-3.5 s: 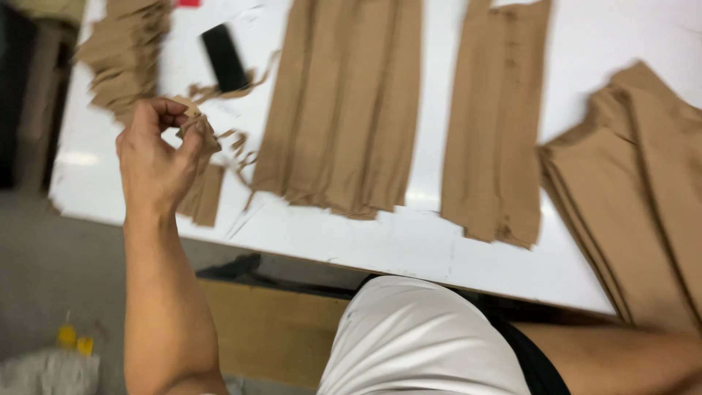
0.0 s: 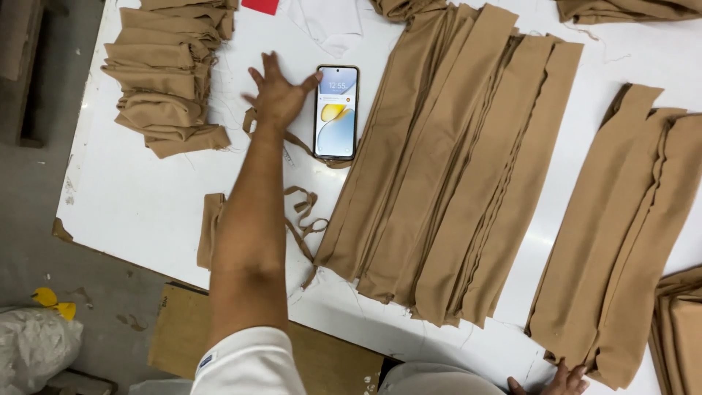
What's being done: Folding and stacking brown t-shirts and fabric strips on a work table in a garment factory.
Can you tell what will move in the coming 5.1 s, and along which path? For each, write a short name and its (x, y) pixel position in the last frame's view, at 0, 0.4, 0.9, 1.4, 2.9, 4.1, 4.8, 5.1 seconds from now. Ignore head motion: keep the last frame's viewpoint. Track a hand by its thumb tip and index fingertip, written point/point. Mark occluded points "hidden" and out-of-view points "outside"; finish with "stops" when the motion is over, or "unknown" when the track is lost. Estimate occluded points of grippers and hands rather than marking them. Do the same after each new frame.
brown t-shirt: (684, 335) (684, 335) (684, 335) (684, 335) (684, 335) outside outside outside
left hand: (320, 73)/(269, 53) (352, 96)/(278, 62) (360, 105)/(280, 60) (347, 78)/(278, 62) (517, 188)/(502, 163) outside/(700, 296) (683, 302)/(668, 292) outside/(675, 297)
right hand: (510, 382)/(568, 360) (505, 383)/(567, 361) (505, 383)/(570, 361) (503, 382)/(568, 360) outside outside outside outside

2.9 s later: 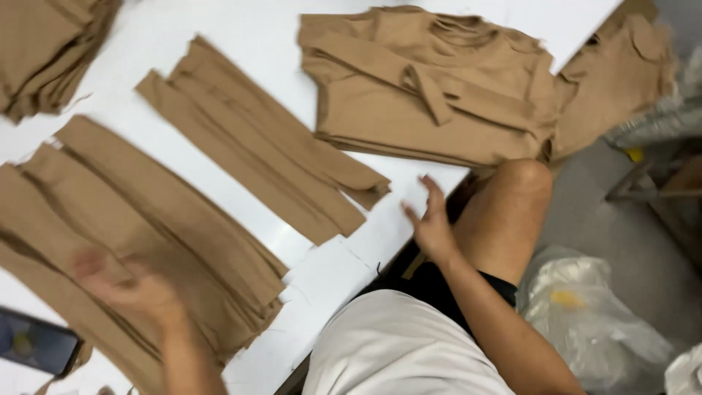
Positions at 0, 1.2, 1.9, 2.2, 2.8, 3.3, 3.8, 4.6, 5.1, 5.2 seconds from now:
brown t-shirt: (433, 99) (426, 114) (386, 91) (380, 103) (372, 102) (340, 39) hidden hidden hidden hidden
brown t-shirt: hidden hidden (538, 79) (538, 79) (538, 79) (538, 79) (538, 79) (538, 79) (485, 79) (493, 79)
long brown fabric strip: (428, 80) (438, 98) hidden hidden hidden hidden hidden hidden hidden hidden
small brown fabric band: (428, 93) (443, 110) (418, 92) hidden hidden hidden hidden hidden hidden hidden
left hand: (117, 258)/(82, 266) (330, 125)/(327, 125) (337, 132)/(331, 134) (352, 132)/(335, 134) (378, 118)/(380, 128) outside unknown
right hand: (406, 203)/(422, 178) (565, 172)/(554, 166) (358, 113)/(366, 107) (417, 138)/(438, 116) (442, 131)/(424, 132) (502, 65)/(468, 78) (513, 68)/(496, 67) (426, 168)/(430, 125) (449, 160)/(438, 142) (454, 162)/(441, 145)

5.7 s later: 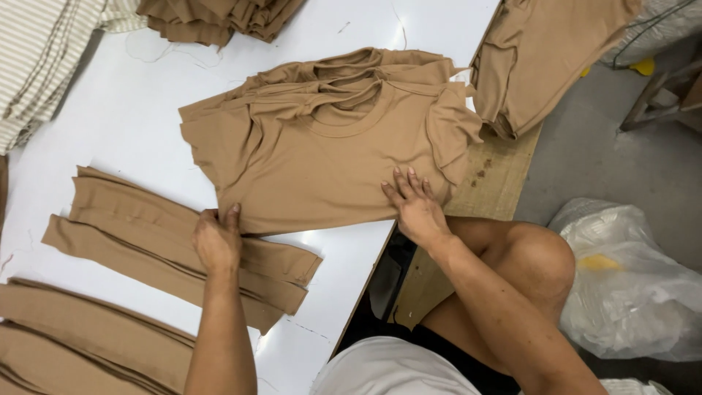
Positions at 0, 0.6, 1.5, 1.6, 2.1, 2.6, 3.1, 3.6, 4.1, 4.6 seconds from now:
brown t-shirt: (335, 165) (325, 99) (325, 129) (329, 130) (326, 146) (340, 106) (344, 124) (334, 116) (334, 125) (344, 143)
brown t-shirt: hidden (297, 181) (297, 181) (297, 181) (299, 181) (332, 132) hidden hidden hidden hidden
left hand: (233, 205)/(217, 214) (160, 67)/(149, 97) (227, 70)/(211, 64) (226, 69)/(216, 71) (244, 134)/(223, 138) (255, 99)/(254, 97) (223, 156)/(205, 145) (238, 163)/(240, 160) (224, 177)/(224, 183) (253, 91)/(228, 79)
right hand: (401, 214)/(386, 185) (479, 70)/(459, 60) (369, 208)/(387, 156) (371, 208)/(381, 156) (392, 194)/(382, 176) (408, 127)/(411, 107) (359, 203)/(364, 193) (376, 134)/(378, 139) (369, 172)/(372, 175) (369, 177)/(370, 160)

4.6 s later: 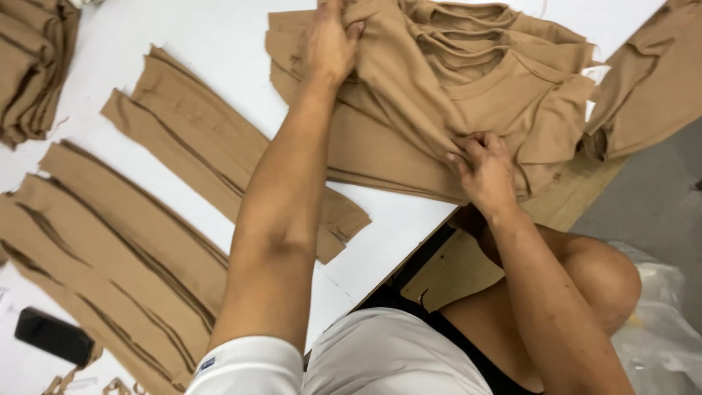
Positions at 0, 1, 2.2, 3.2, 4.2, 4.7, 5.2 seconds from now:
brown t-shirt: (444, 110) (417, 127) (417, 127) (417, 127) (464, 50) outside (421, 114)
long brown fabric strip: hidden (249, 172) (339, 205) (308, 224) stops
left hand: (357, 18)/outside (283, 296)/(274, 280) (202, 129)/(210, 112) (209, 159)/(188, 144) outside outside (285, 123)/(277, 120)
right hand: (449, 155)/(456, 136) (338, 243)/(340, 236) (506, 270)/(501, 281) (461, 214)/(493, 202) outside outside (539, 186)/(558, 181)

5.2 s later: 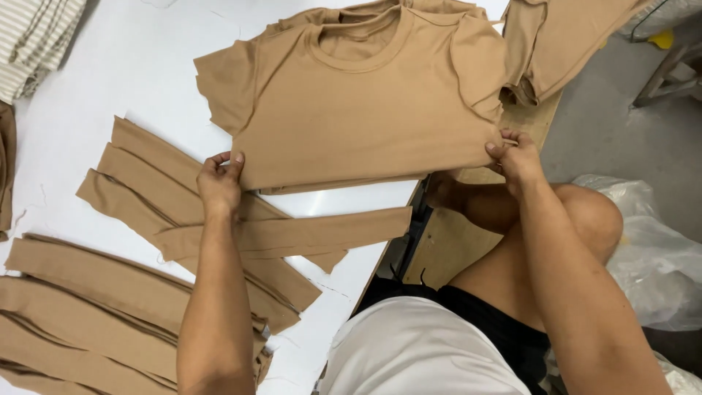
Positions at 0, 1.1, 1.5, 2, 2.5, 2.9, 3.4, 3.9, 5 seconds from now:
brown t-shirt: (362, 110) (360, 107) (357, 111) (356, 113) (341, 114) (341, 116) (341, 112) (340, 113) (349, 111)
left hand: (240, 153)/(232, 153) (245, 180)/(221, 175) (245, 181)/(240, 185) (232, 197)/(225, 194) (271, 218)/(270, 213) (336, 223)/(340, 219) (391, 149)/(403, 132) (340, 176)/(351, 163) (172, 242)/(153, 247)
right hand: (488, 142)/(503, 133) (473, 143)/(470, 149) (475, 154)/(480, 157) (496, 107)/(487, 119) (429, 152)/(421, 144) (397, 136)/(402, 133) (437, 107)/(431, 110) (435, 125)/(434, 121) (443, 167)/(461, 160)

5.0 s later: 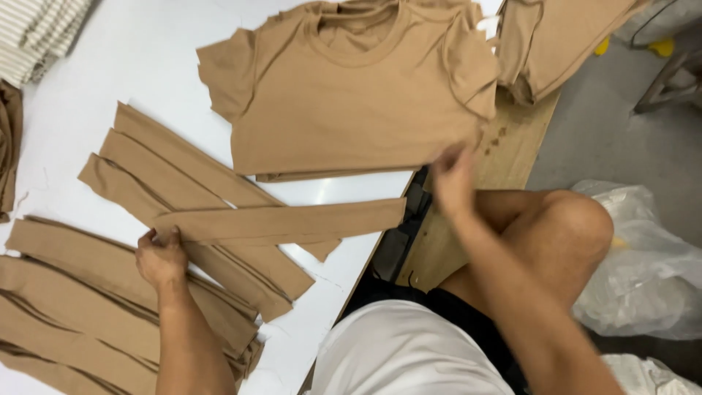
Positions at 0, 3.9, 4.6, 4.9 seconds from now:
brown t-shirt: (353, 101) (353, 101) (353, 101) (367, 91)
long brown fabric strip: (280, 224) (360, 71) stops
small brown fabric band: hidden outside (361, 71) (361, 71)
left hand: (172, 228)/(153, 232) outside (334, 137)/(313, 123) (257, 144)/(229, 146)

